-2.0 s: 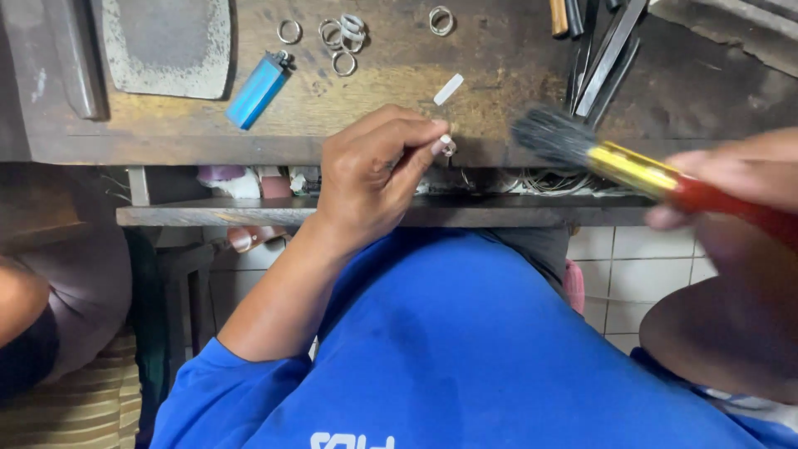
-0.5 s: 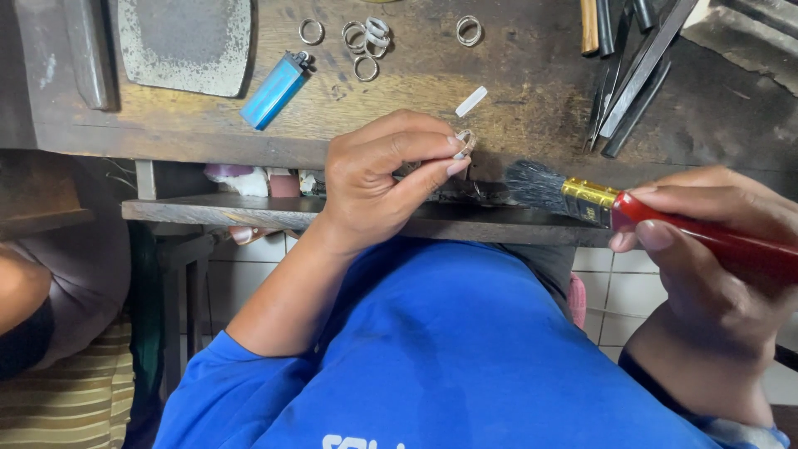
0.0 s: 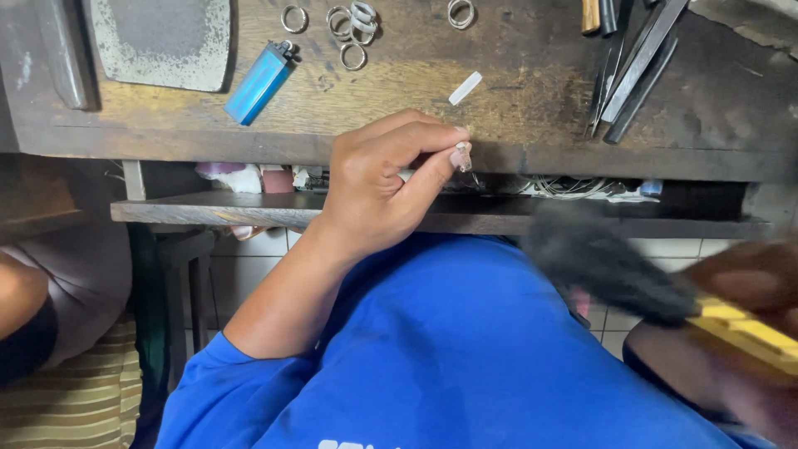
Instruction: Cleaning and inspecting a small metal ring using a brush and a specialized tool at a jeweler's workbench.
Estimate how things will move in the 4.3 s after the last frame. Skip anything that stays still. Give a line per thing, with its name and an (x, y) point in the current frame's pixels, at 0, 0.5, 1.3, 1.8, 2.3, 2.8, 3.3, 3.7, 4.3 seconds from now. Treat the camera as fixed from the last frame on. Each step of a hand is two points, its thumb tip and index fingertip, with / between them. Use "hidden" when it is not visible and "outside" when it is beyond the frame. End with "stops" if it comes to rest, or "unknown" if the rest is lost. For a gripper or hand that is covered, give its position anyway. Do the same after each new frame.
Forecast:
red-handled brush with black bristles: (767, 343) (634, 222) (675, 223) (693, 303) (676, 223) (587, 218) (579, 200) (570, 203) (633, 200)
small metal ring: (463, 156) (457, 165) (458, 152) (467, 157) (458, 148) (474, 163) (498, 173) (495, 179) (473, 173)
left hand: (461, 148)/(466, 142) (458, 154)/(456, 168) (459, 147)/(446, 171) (462, 148)/(446, 173) (461, 145)/(450, 171) (469, 169)/(468, 185) (468, 172)/(484, 157) (483, 173)/(491, 165) (469, 159)/(480, 149)
right hand: (658, 319)/(695, 327) (577, 211)/(574, 204) (658, 231)/(662, 200) (645, 272)/(625, 259) (726, 252)/(679, 195) (523, 182)/(516, 163) (510, 164)/(508, 166) (503, 172)/(503, 171) (550, 186)/(540, 155)

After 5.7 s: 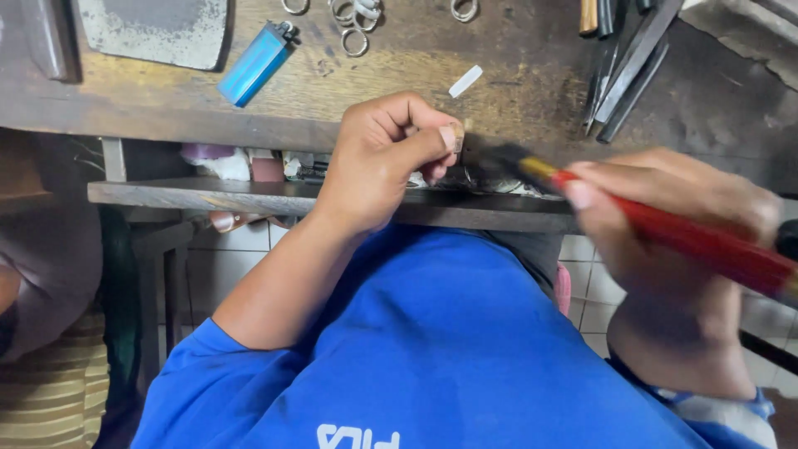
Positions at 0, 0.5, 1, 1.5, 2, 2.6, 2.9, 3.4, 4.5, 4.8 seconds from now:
red-handled brush with black bristles: (630, 212) (688, 240) (686, 231) (698, 211) (761, 241) (642, 204) (654, 195) hidden (695, 196) (689, 203)
small metal ring: (455, 137) (453, 139) (451, 133) (461, 150) (478, 158) (481, 167) (472, 167) (479, 179) (469, 143) (468, 139)
left hand: (459, 129)/(455, 139) (457, 133)/(441, 153) (448, 134)/(439, 148) (459, 144)/(459, 147) (475, 160)/(476, 153) (479, 162)/(478, 154) (475, 160)/(471, 155) (468, 168)/(472, 165) (466, 142)/(466, 150) (467, 137)/(472, 147)
right hand: (592, 191)/(585, 172) (699, 228)/(674, 207) (658, 215)/(647, 199) (707, 216)/(691, 196) (771, 232)/(730, 240) (594, 162)/(584, 175) (628, 171)/(606, 171) unknown

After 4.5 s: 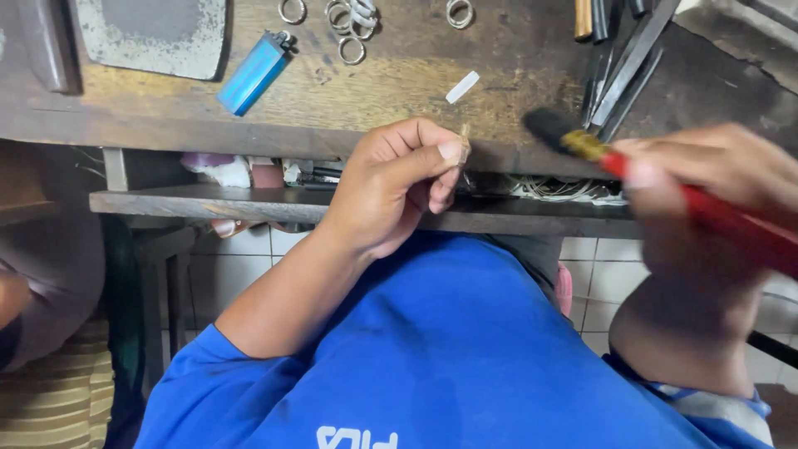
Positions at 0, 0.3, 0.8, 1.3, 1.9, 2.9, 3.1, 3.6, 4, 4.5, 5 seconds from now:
red-handled brush with black bristles: (680, 197) (674, 204) (712, 212) (704, 285) (716, 249) (560, 209) (556, 207) (557, 201) (559, 201) (667, 257) (737, 238)
small metal ring: (460, 150) (460, 146) (460, 148) (468, 173) (479, 175) outside outside outside outside (452, 112) (452, 184)
left hand: (458, 149)/(458, 156) (458, 145)/(464, 154) (458, 145)/(457, 160) (467, 169)/(461, 178) (476, 172)/(479, 165) outside outside outside outside (450, 94)/(466, 81) (454, 183)/(447, 183)
right hand: (648, 169)/(637, 174) (669, 188)/(647, 187) (712, 211)/(722, 227) (638, 217)/(664, 239) (722, 231)/(676, 203) (516, 199)/(496, 204) (513, 197)/(493, 201) (515, 197)/(496, 197) (513, 199)/(495, 197) (642, 265)/(609, 237) (693, 223)/(672, 241)

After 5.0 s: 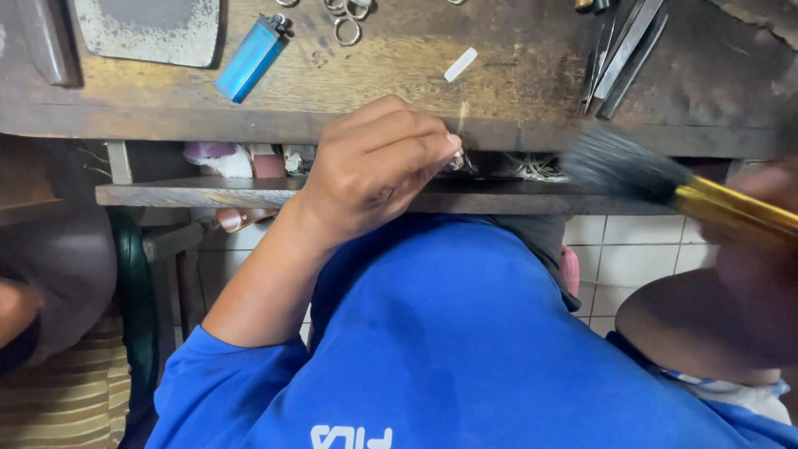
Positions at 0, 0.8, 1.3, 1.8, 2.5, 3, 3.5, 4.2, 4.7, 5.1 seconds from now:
red-handled brush with black bristles: (748, 215) (744, 291) (671, 185) (734, 293) (608, 210) (688, 176) (611, 186) (622, 188) (732, 181) (682, 159)
small metal ring: (455, 157) (472, 146) (463, 143) (469, 142) (464, 138) (459, 135) (465, 145) (452, 133) (458, 130) (457, 138)
left hand: (457, 155)/(450, 156) (470, 137)/(466, 144) (463, 138)/(454, 150) (470, 137)/(477, 127) (467, 135)/(469, 147) (462, 136)/(461, 146) (461, 141)/(466, 138) (449, 130)/(449, 130) (457, 135)/(457, 129) (457, 138)/(456, 135)
right hand: (703, 202)/(681, 221) outside/(740, 256) (625, 136)/(600, 152) (790, 313)/(721, 245) (600, 195)/(584, 178) (664, 154)/(642, 147) (559, 172)/(561, 153) (565, 168)/(557, 158) (715, 210)/(697, 165) (654, 162)/(647, 131)

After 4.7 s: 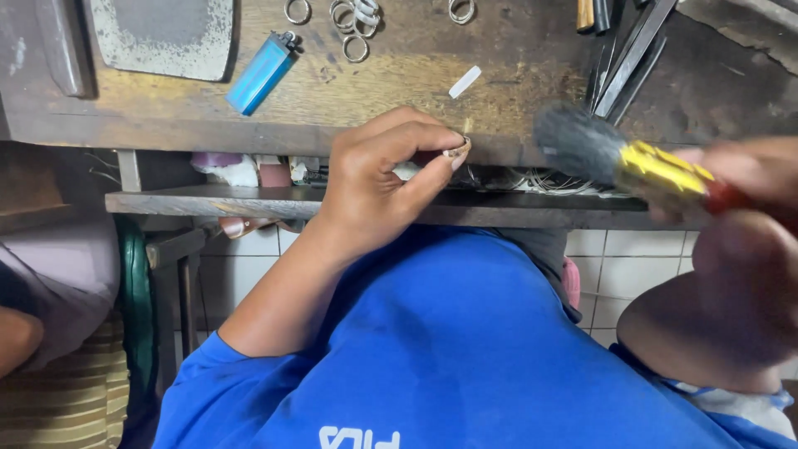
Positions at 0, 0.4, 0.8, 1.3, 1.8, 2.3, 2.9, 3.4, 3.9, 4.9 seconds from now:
red-handled brush with black bristles: (726, 200) (676, 180) (649, 298) (675, 168) (671, 240) (621, 238) (597, 231) (585, 205) (570, 200) (567, 216)
small metal ring: (459, 146) (458, 154) (461, 149) (464, 157) (454, 159) (456, 147) (415, 90) (453, 8) stops
small metal ring: (367, 6) (367, 6) (367, 6) (367, 6) (367, 6) (367, 6) (367, 6) outside outside (382, 28)
left hand: (458, 150)/(458, 145) (458, 154)/(457, 151) (455, 161)/(460, 155) (459, 152)/(467, 145) (452, 155)/(463, 151) (458, 140)/(462, 151) (422, 76)/(426, 62) outside outside (394, 25)/(387, 26)
right hand: (709, 228)/(692, 183) (649, 181)/(643, 151) (619, 258)/(608, 227) (633, 153)/(614, 141) (661, 229)/(658, 179) (572, 204)/(557, 184) (527, 208)/(513, 196) (526, 197)/(510, 188) (518, 198)/(499, 187) (512, 207)/(496, 196)

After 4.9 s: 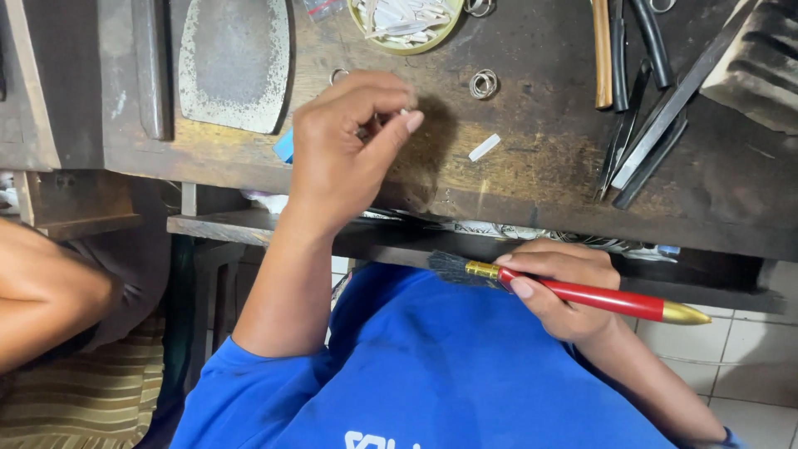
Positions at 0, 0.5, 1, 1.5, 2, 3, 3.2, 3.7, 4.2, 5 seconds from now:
red-handled brush with black bristles: (567, 291) (674, 316) (610, 288) (678, 368) (614, 298) (711, 420) (653, 280) (638, 392) (677, 288) (621, 290)
small metal ring: (407, 115) (456, 238) (460, 255) (464, 255) (469, 250) (478, 241) (470, 246) (480, 241) (465, 224) (460, 240)
left hand: (416, 113)/(411, 113) (459, 221)/(465, 216) (462, 227)/(463, 227) (467, 229)/(467, 227) (471, 234)/(469, 241) (480, 229)/(485, 214) (473, 225)/(477, 217) (475, 229)/(478, 231) (468, 211)/(483, 184) (468, 219)/(472, 221)
right hand: (514, 275)/(502, 261) (613, 303)/(636, 277) (545, 276)/(549, 257) (624, 343)/(635, 306) (547, 290)/(554, 272) (679, 318)/(646, 308) (593, 261)/(597, 244) (546, 273)/(551, 259) (623, 268)/(634, 249) (559, 265)/(565, 251)

